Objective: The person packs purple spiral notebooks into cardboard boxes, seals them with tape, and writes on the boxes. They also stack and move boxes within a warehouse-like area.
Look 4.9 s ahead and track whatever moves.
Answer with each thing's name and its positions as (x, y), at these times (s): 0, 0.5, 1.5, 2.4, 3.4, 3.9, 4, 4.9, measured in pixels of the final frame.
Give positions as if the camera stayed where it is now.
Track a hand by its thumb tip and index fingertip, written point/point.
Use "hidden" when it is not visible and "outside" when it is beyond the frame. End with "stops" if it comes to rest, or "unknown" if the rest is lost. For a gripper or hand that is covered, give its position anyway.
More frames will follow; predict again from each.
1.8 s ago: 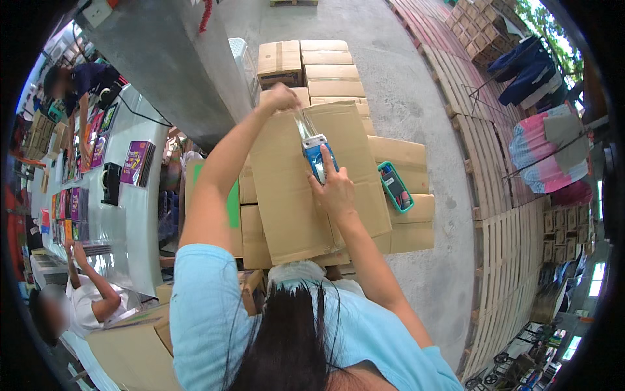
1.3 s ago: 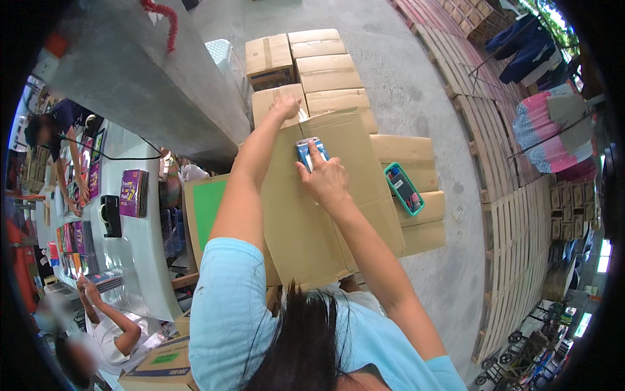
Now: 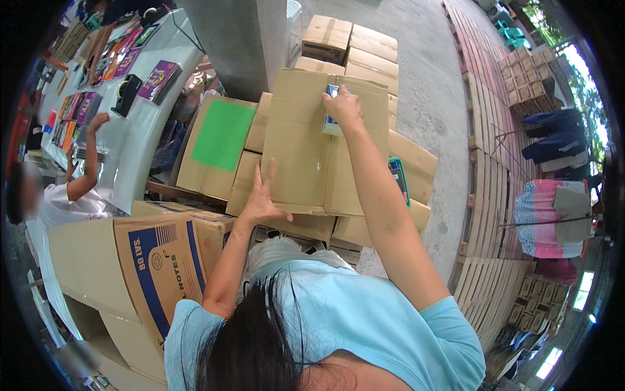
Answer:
taped cardboard box: (324, 142) (328, 139) (322, 134) (317, 150) (311, 152) (307, 148) (308, 149) (324, 147)
blue tape dispenser: (333, 109) (332, 136) hidden (389, 251) (407, 229) stops
left hand: (290, 217)/(279, 164) (283, 211)/(283, 161) (292, 193)/(310, 194) (352, 84)/(334, 74) (340, 73)/(323, 80) (344, 73)/(326, 76) (345, 73)/(328, 76) (351, 256)/(333, 238)
right hand: (325, 95)/(342, 90) (323, 122)/(335, 114) (315, 265)/(319, 256) (381, 249)/(392, 239) (401, 204)/(404, 200) (393, 202)/(395, 202) (393, 204)/(394, 204) (397, 199)/(399, 197)

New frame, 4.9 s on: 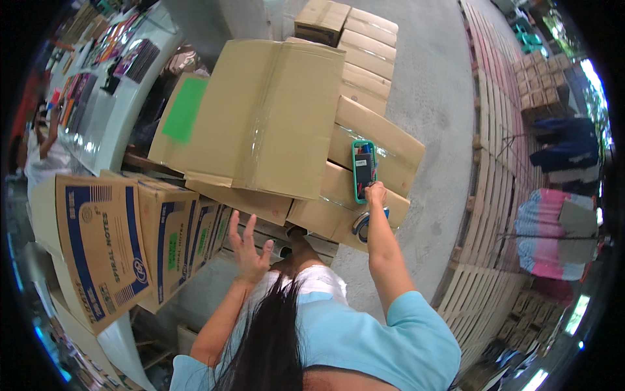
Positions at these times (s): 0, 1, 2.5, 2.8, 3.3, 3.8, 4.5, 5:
blue and pink pen: hidden (225, 266) (138, 297) (145, 244) (154, 216) (163, 217) (250, 170) (224, 126)
pink and gray stamp: hidden (242, 250) (203, 148) (185, 150) (206, 147) (162, 178) (164, 206) (247, 204)
gray stamp cap: hidden (234, 259) (134, 282) (142, 230) (153, 204) (169, 194) (158, 213) hidden
left hand: (273, 241)/(253, 216) (216, 243)/(251, 251) (135, 284)/(129, 277) (143, 232)/(139, 223) (155, 206)/(151, 196) (157, 199)/(170, 180) (142, 213)/(155, 201) (230, 171)/(208, 182)
right hand: (369, 188)/(371, 186) (226, 244)/(223, 233) (198, 149)/(200, 143) (188, 148)/(181, 142) (205, 160)/(201, 153) (162, 184)/(155, 171) (230, 202)/(235, 199) (196, 141)/(207, 138)

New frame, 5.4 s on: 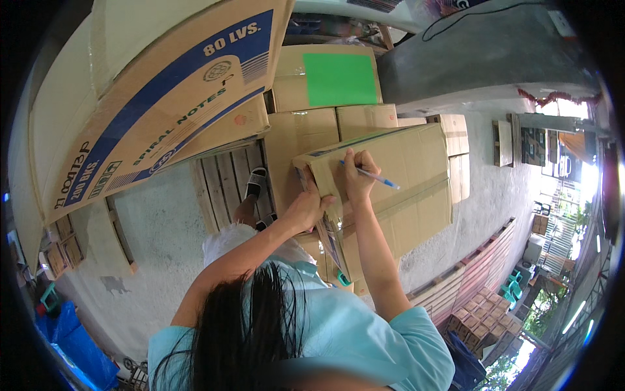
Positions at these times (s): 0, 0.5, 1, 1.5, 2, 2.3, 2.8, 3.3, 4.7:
blue and pink pen: (371, 176) (372, 174) (388, 171) (375, 169) (375, 168) (375, 170) (376, 182) stops
right hand: (349, 149)/(357, 169) (352, 149)/(357, 167) (366, 145)/(373, 166) (356, 145)/(361, 164) (357, 147)/(362, 164) (358, 147)/(364, 165) (358, 157)/(363, 176) (360, 157)/(365, 176) (363, 156)/(366, 174)

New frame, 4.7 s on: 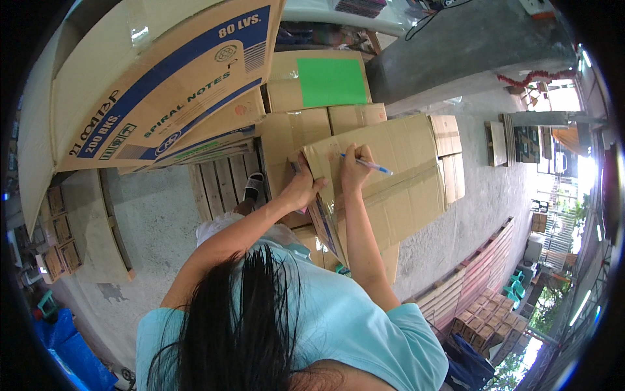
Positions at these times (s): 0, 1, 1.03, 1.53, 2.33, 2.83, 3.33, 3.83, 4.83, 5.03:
blue and pink pen: (368, 164) (393, 287) (389, 284) (386, 275) (382, 266) (377, 254) (373, 254) (358, 255) hidden hidden
pink and gray stamp: (302, 209) (382, 279) (379, 281) (348, 271) stops
black phone with white label: hidden (360, 262) (360, 262) (360, 262) (379, 265) (369, 258) (366, 255) hidden hidden hidden
left hand: (325, 178)/(296, 152) (368, 292)/(387, 254) (365, 294)/(385, 258) (261, 222)/(263, 195) (239, 228)/(241, 201) (245, 226)/(250, 200) (254, 229)/(258, 203) (331, 276)/(342, 260) (325, 141)/(312, 125) (330, 128)/(324, 121)
right hand: (353, 144)/(357, 161) (387, 270)/(388, 267) (385, 274)/(387, 272) (363, 268)/(364, 269) (371, 261)/(376, 263) (367, 257)/(370, 257) (364, 254)/(370, 255) (359, 255)/(362, 254) (443, 199)/(437, 192) (437, 220)/(432, 212)

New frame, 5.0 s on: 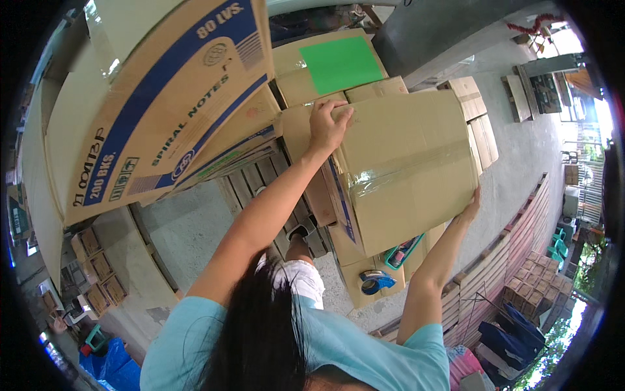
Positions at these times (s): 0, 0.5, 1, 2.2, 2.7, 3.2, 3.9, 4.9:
taped cardboard box: (400, 168) (386, 183) (369, 192) (282, 244) (245, 253) (238, 236) (256, 189) (240, 200)
left hand: (351, 110)/(344, 104) (351, 105)/(345, 103) (253, 207)/(258, 202) (219, 251)/(227, 248) (209, 252)/(217, 249) (202, 221)/(212, 219) (212, 188)/(217, 186) (171, 194)/(134, 169)
right hand: (480, 187)/(474, 179) (459, 228)/(456, 222) (451, 173)/(455, 170) (335, 206)/(342, 174) (276, 228)/(271, 208) (276, 211)/(266, 201) (256, 210)/(266, 185) (312, 312)/(333, 268)

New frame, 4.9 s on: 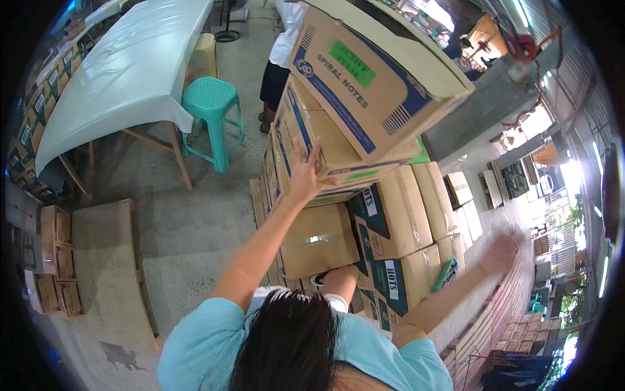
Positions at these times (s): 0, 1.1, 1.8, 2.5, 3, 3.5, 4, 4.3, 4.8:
open empty Spiral Notes cardboard box: (376, 78) (383, 92) (374, 80) (459, 290) (342, 264) (325, 288) (321, 277) (318, 276) (337, 273)
left hand: (340, 181)/(316, 138) (342, 171)/(328, 136) (339, 191)/(319, 141) (315, 227)/(347, 240) (259, 283)/(266, 274) (275, 303)/(273, 297) (307, 271)/(328, 257) (324, 260)/(341, 241) (389, 278)/(408, 265)
right hand: (503, 213)/(501, 196) (423, 142)/(421, 144) (431, 91)/(436, 61) (524, 365)/(528, 352) (433, 307)/(448, 303) (361, 345)/(368, 342) (315, 321)/(331, 321) (308, 329)/(316, 326) (298, 332)/(313, 325)

